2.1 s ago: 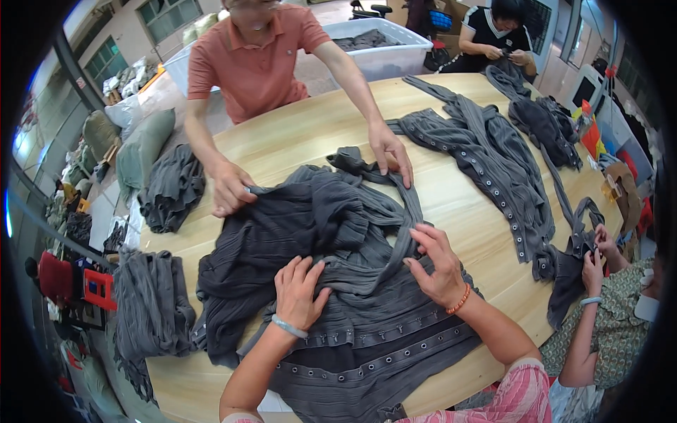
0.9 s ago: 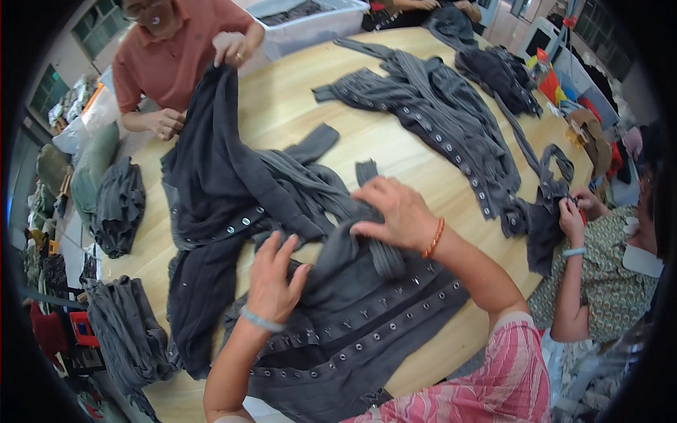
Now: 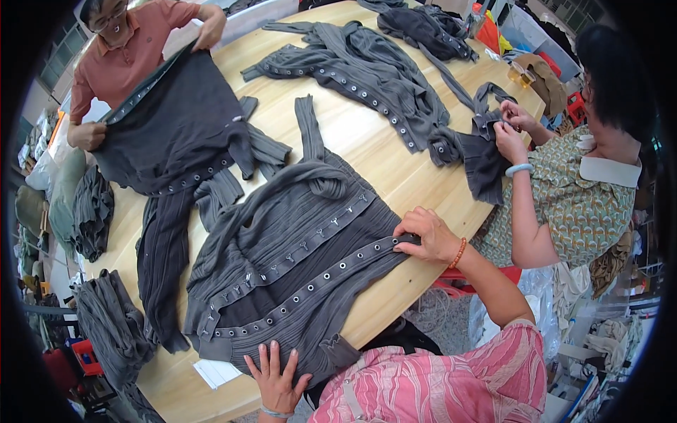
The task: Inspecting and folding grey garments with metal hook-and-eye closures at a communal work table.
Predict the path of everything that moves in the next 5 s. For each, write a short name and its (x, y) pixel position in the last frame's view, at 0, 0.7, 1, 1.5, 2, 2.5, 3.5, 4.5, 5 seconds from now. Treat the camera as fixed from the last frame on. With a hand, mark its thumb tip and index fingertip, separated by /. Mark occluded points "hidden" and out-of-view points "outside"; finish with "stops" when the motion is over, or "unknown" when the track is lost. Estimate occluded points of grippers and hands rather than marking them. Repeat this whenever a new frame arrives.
grey ribbed hook-and-eye top: (291, 259) (303, 286) (311, 279) (301, 288) (299, 286) (295, 287) (305, 270) (298, 276) (287, 270)
left hand: (310, 378)/(293, 353) (243, 364)/(237, 355) (224, 359)/(217, 355) (232, 349)/(215, 331) (237, 348)/(218, 334) (246, 280)/(235, 263) (226, 244)/(227, 235) (232, 330)/(230, 314) (192, 334)/(189, 325)
right hand: (400, 248)/(400, 235) (397, 230)/(393, 226) (391, 226)/(396, 217) (380, 211)/(385, 209) (396, 180)/(391, 167) (357, 209)/(357, 195) (362, 147)/(363, 142) (400, 208)/(388, 199) (389, 206)/(377, 197)

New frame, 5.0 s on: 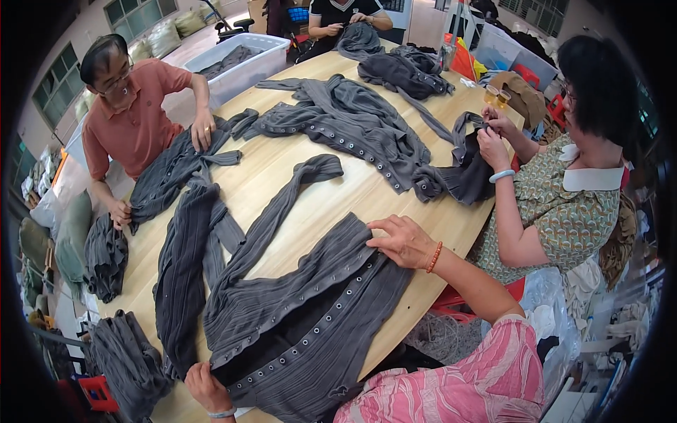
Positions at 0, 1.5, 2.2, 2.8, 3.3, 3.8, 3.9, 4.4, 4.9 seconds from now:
grey ribbed hook-and-eye top: (296, 312) (313, 308) (292, 329) (293, 329) (300, 324) (299, 325) (298, 325) (302, 320) (302, 321)
left hand: (209, 373)/(206, 365) (368, 295)/(355, 263) (267, 394)/(248, 387) (249, 391)/(234, 386) (243, 380)/(238, 375) (244, 386)/(241, 381) (244, 386)/(240, 382) (244, 384)/(241, 381) (242, 388)/(239, 386)
right hand: (384, 248)/(372, 241) (389, 278)/(381, 251) (379, 266)/(370, 249) (264, 388)/(260, 383) (252, 383)/(251, 377) (248, 383)/(250, 377) (247, 384)/(251, 379) (247, 385)/(251, 380) (250, 388)/(257, 380)

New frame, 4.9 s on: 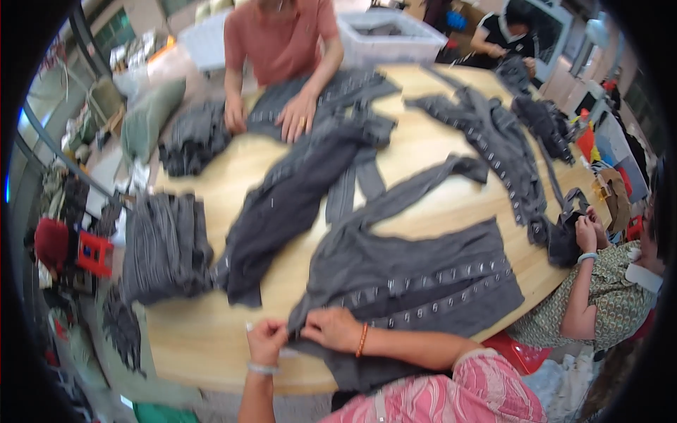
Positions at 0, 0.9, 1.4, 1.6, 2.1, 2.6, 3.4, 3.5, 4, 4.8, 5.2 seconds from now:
left hand: (287, 327)/(285, 323) (314, 322)/(313, 318) (308, 317)/(303, 313) (327, 309)/(316, 301) (328, 316)/(324, 310) (312, 310)/(315, 292) (341, 313)/(342, 313) (339, 314)/(341, 314) (358, 305)/(359, 304) (357, 304)/(355, 300) (368, 304)/(367, 300)
right hand: (302, 331)/(312, 326) (324, 325)/(328, 320) (339, 332)/(337, 325) (344, 333)/(343, 326) (337, 318)/(344, 315) (354, 331)/(355, 321) (352, 319)/(358, 315) (355, 319)/(362, 314) (366, 316)/(371, 311) (380, 322)/(383, 318) (374, 316)/(378, 311)

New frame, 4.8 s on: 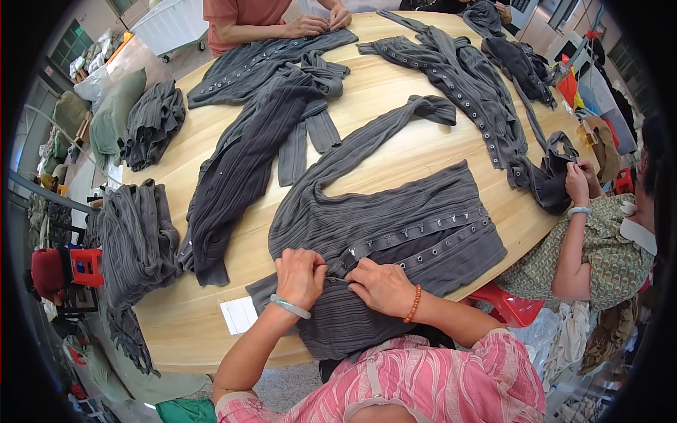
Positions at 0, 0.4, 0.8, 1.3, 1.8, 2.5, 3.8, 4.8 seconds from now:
grey ribbed hook-and-eye top: (358, 256) (376, 252) (361, 249) (370, 246) (350, 231) (410, 237) (371, 260) (372, 262)
left hand: (325, 268)/(323, 264) (337, 267)/(336, 263) (343, 262)/(343, 261) (362, 244)/(361, 242) (369, 214)/(355, 206) (383, 223)/(374, 218) (353, 271)/(351, 269) (357, 267)/(356, 260)
right hand: (351, 286)/(353, 280) (345, 279)/(349, 273) (349, 272)/(351, 266) (363, 253)/(366, 249) (365, 242)/(367, 242) (381, 238)/(386, 238) (365, 276)/(372, 271) (386, 279)/(388, 272)

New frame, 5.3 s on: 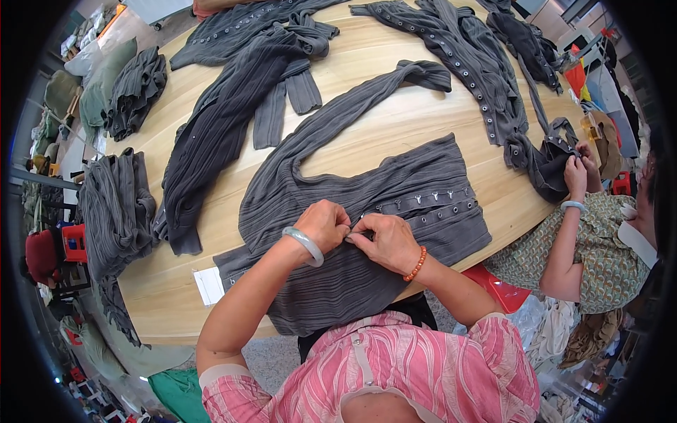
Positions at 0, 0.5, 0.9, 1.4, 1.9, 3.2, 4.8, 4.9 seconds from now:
grey ribbed hook-and-eye top: (347, 231) (344, 235) (335, 238) (326, 241) (326, 240) (336, 236) (342, 236) (342, 239)
left hand: (345, 228)/(343, 226) (340, 230)/(339, 225) (292, 302)/(283, 286) (278, 301)/(265, 284) (279, 275)/(276, 256) (278, 269)/(277, 270) (280, 281)/(276, 269) (285, 287)/(280, 271)
right hand: (353, 237)/(359, 232) (365, 244)/(369, 234) (317, 282)/(305, 263) (315, 280)/(304, 262) (290, 271)/(289, 261) (289, 273)/(294, 269) (306, 287)/(295, 273) (304, 290)/(293, 275)

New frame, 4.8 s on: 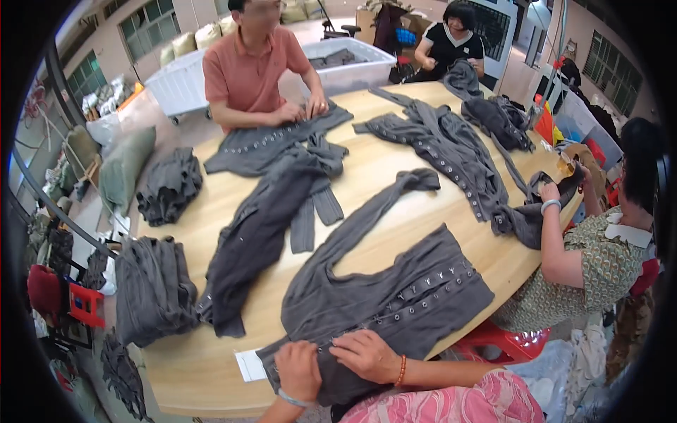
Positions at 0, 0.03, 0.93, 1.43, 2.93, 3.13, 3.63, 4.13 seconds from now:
grey ribbed hook-and-eye top: (370, 315) (370, 317) (363, 317) (374, 307) (382, 307) (378, 304) (377, 305) (394, 306)
left hand: (317, 358)/(313, 347) (322, 363)/(317, 349) (316, 371)/(306, 350) (368, 314)/(366, 303) (382, 306)/(380, 297) (378, 307)/(378, 301) (377, 307)/(374, 301) (399, 301)/(402, 286)
right hand: (342, 361)/(332, 349) (340, 363)/(330, 351) (381, 331)/(382, 324) (380, 324)/(383, 319) (402, 315)/(406, 309) (394, 315)/(399, 311) (392, 309)/(397, 307) (415, 310)/(416, 305)

